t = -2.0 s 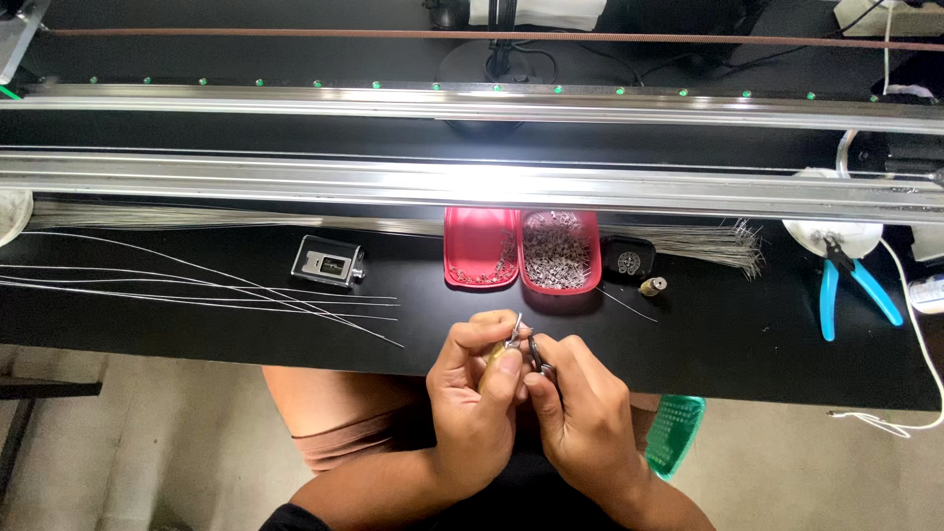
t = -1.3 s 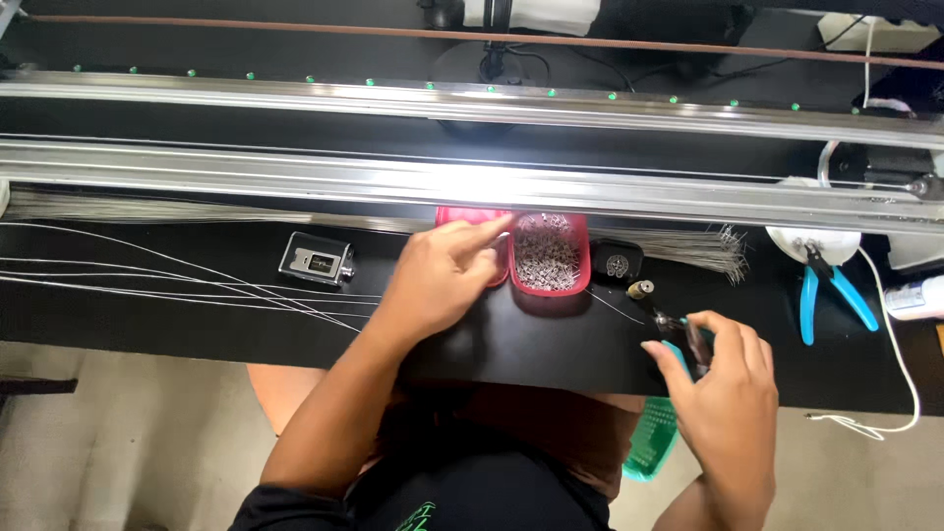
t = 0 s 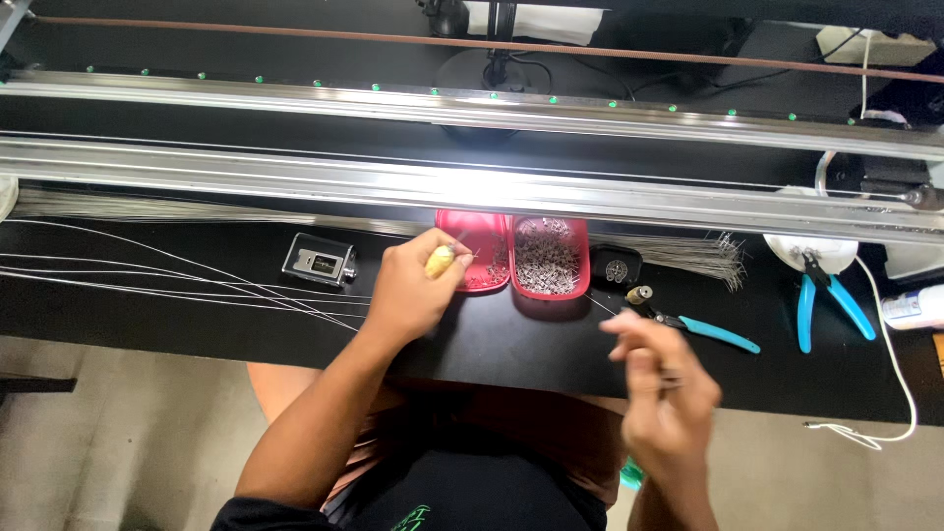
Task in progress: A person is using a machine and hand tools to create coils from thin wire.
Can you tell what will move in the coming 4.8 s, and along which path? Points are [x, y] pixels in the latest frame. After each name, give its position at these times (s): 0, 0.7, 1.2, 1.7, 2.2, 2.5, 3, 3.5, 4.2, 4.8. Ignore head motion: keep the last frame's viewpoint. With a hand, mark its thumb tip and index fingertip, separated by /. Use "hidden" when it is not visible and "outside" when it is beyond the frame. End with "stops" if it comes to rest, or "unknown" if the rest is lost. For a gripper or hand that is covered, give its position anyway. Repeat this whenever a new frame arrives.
yellow-handled coiling rod tool: [441, 260] [474, 361] [482, 374] [470, 355] [470, 357] [476, 357] [470, 362] [475, 363] [487, 363] hidden
black-handled pliers: [668, 381] [593, 391] [599, 375] [551, 364] [529, 354] [527, 353] [528, 356] [520, 359] [531, 358] [562, 351]
left hand: [467, 259]/[465, 260] [501, 369]/[530, 346] [511, 374]/[528, 355] [498, 347]/[515, 332] [499, 347]/[518, 332] [502, 351]/[516, 339] [492, 353]/[501, 338] [495, 354]/[509, 342] [510, 361]/[520, 345] [493, 264]/[510, 234]
right hand: [643, 348]/[615, 327] [549, 342]/[546, 336] [542, 355]/[540, 351] [530, 373]/[526, 338] [533, 361]/[515, 341] [533, 362]/[516, 351] [533, 368]/[516, 354] [525, 371]/[513, 362] [538, 363]/[524, 379] [567, 362]/[547, 367]

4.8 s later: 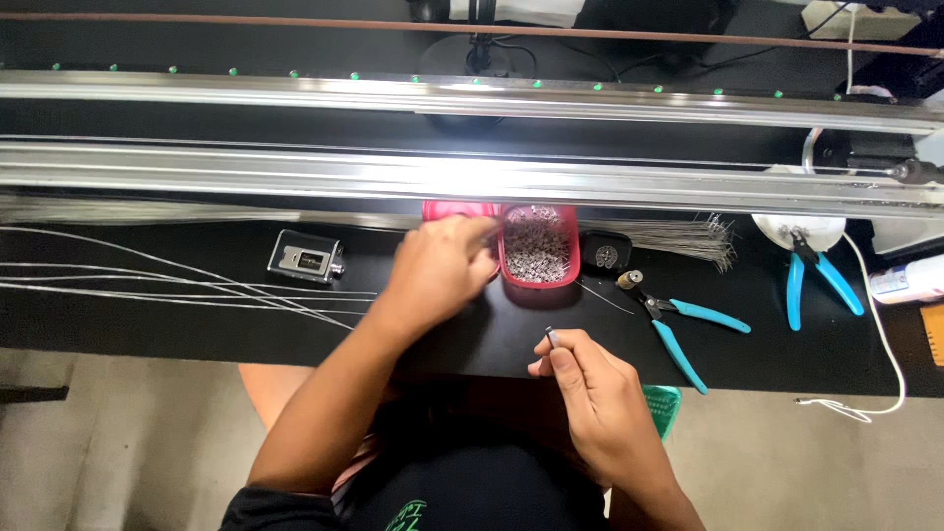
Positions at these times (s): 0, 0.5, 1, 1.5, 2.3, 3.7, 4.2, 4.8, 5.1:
yellow-handled coiling rod tool: hidden hidden [467, 237] [475, 240] [452, 289] [473, 371] [457, 358] [463, 354] [469, 355]
black-handled pliers: [553, 342] [548, 347] [548, 363] [542, 365] [558, 348] [578, 360] [522, 351] [521, 349] [514, 351]
left hand: [481, 256]/[498, 225] [461, 241]/[447, 245] [464, 251]/[454, 245] [474, 255]/[463, 241] [485, 284]/[483, 271] [504, 367]/[520, 351] [484, 349]/[503, 336] [486, 342]/[500, 329] [492, 345]/[503, 333]
right hand: [558, 352]/[539, 358] [545, 357]/[531, 361] [519, 364]/[524, 363] [513, 365]/[520, 364] [521, 339]/[524, 346] [536, 347]/[522, 347] [525, 360]/[504, 341] [524, 359]/[506, 343] [519, 360]/[506, 357]

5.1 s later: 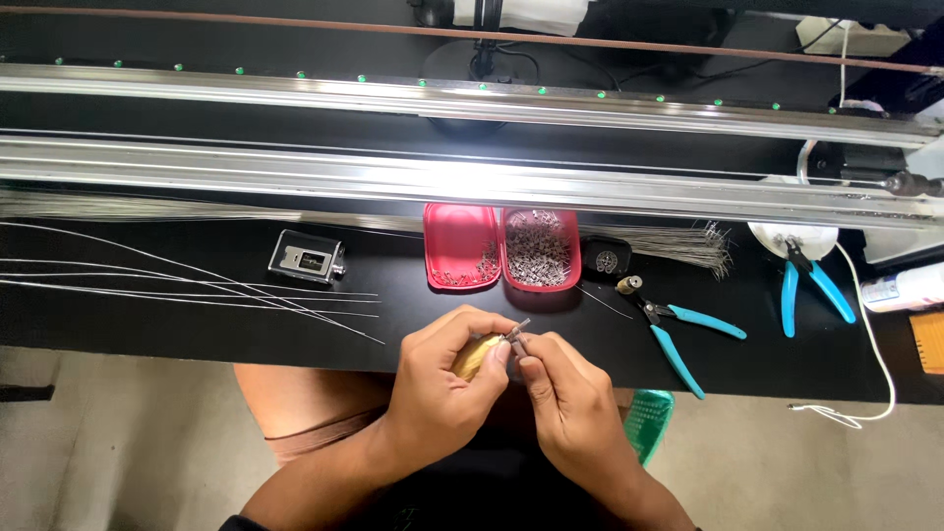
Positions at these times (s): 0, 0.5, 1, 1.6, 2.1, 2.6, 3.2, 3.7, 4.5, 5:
yellow-handled coiling rod tool: [478, 355] [474, 352] [483, 357] [490, 364] [488, 363] [489, 395] [500, 407] [500, 401] [502, 375] [463, 327]
black-handled pliers: [521, 353] [539, 352] [535, 352] [537, 359] [542, 360] [618, 399] [632, 413] [629, 410] [601, 370] [642, 324]
left hand: [501, 346]/[512, 334] [510, 345]/[522, 334] [517, 349]/[531, 342] [520, 358]/[535, 348] [519, 359]/[535, 347] [524, 394]/[544, 388] [537, 415]/[557, 406] [537, 408]/[558, 402] [534, 381]/[553, 370] [480, 334]/[489, 299]
right hand: [527, 361]/[512, 359] [546, 359]/[525, 350] [541, 363]/[524, 353] [542, 363]/[530, 379] [549, 363]/[526, 371] [573, 393]/[574, 372] [574, 400]/[571, 390] [574, 397]/[570, 390] [550, 363]/[559, 362] [608, 309]/[614, 309]

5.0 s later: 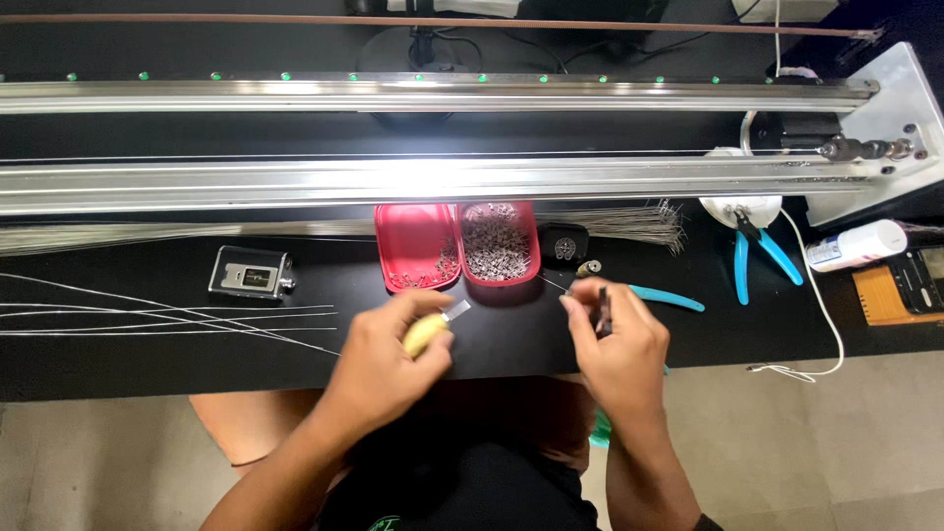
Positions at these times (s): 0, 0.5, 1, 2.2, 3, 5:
yellow-handled coiling rod tool: [426, 332] [348, 263] [349, 261] [267, 311] stops
black-handled pliers: [603, 313] [535, 322] [551, 316] hidden hidden [480, 249]
blue-handled wire cutters: [755, 248] [755, 248] [755, 248] hidden hidden [658, 34]
left hand: [442, 340]/[449, 302] [346, 275]/[346, 252] [364, 276]/[345, 243] outside outside [85, 62]/[84, 40]
right hand: [569, 301]/[575, 300] [530, 339]/[517, 308] [527, 328]/[531, 299] unknown

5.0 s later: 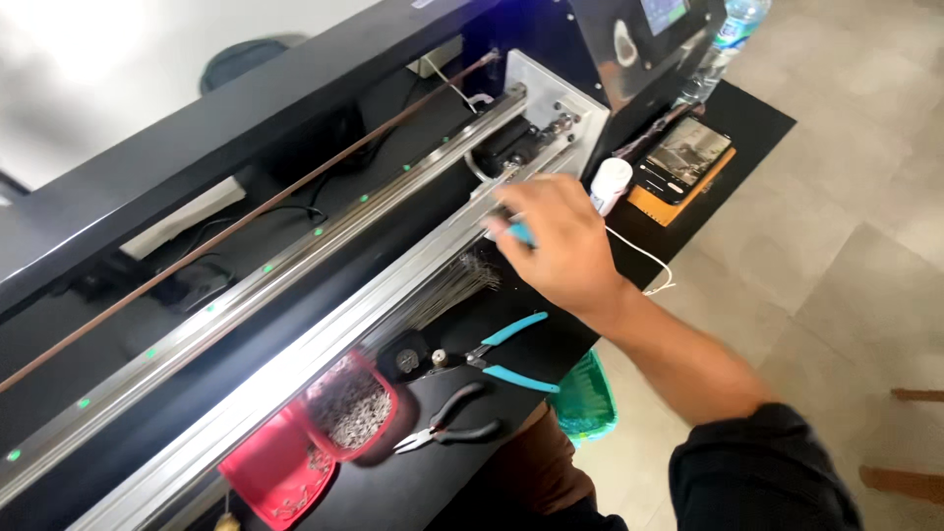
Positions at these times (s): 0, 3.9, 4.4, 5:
blue-handled wire cutters: [521, 232] hidden hidden outside

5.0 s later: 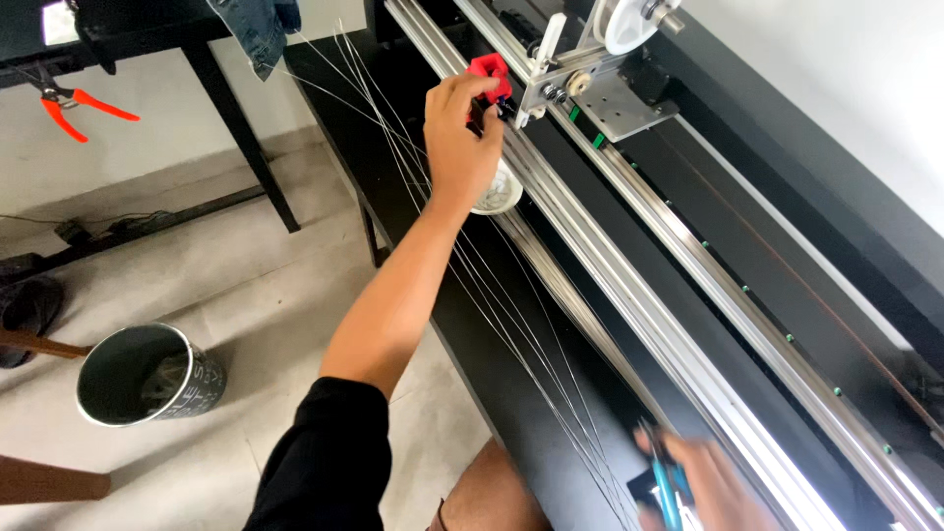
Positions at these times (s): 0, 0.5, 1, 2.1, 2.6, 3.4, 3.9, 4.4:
blue-handled wire cutters: [665, 479] [571, 201] [517, 174] [488, 133] [490, 146] [514, 161] outside outside
left hand: [499, 113]/[508, 91] [501, 114]/[501, 124] [494, 117]/[498, 122] [466, 105]/[469, 113] [488, 103]/[494, 96] [493, 103]/[497, 99] unknown
right hand: [639, 487]/[647, 443] [559, 199]/[552, 208] [514, 150]/[502, 168] [485, 121]/[477, 148] [499, 120]/[476, 147] [511, 171]/[532, 143] outside outside

